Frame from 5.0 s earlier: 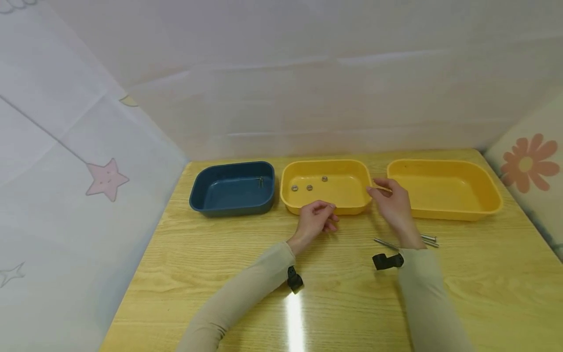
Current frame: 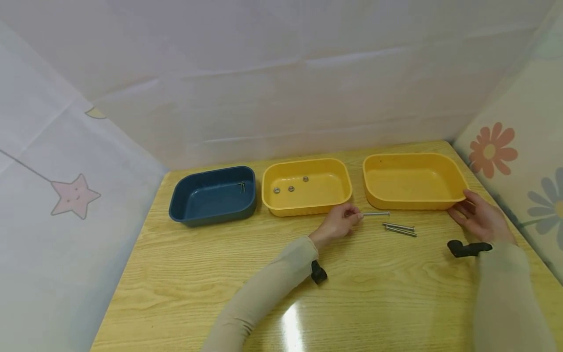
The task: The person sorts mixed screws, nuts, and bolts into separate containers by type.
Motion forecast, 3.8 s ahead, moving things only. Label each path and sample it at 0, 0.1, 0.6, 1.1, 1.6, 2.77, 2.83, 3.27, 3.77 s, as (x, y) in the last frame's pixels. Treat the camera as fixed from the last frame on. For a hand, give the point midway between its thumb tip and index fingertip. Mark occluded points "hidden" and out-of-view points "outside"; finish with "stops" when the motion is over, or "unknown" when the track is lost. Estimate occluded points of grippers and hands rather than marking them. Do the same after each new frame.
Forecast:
long silver bolt: (375, 214) (375, 212) (378, 204) (382, 200) (382, 201) (388, 196) (388, 196) (388, 196) hidden
left hand: (355, 216) (356, 215) (359, 209) (364, 204) (368, 202) (366, 205) (367, 206) (377, 220) (380, 226)

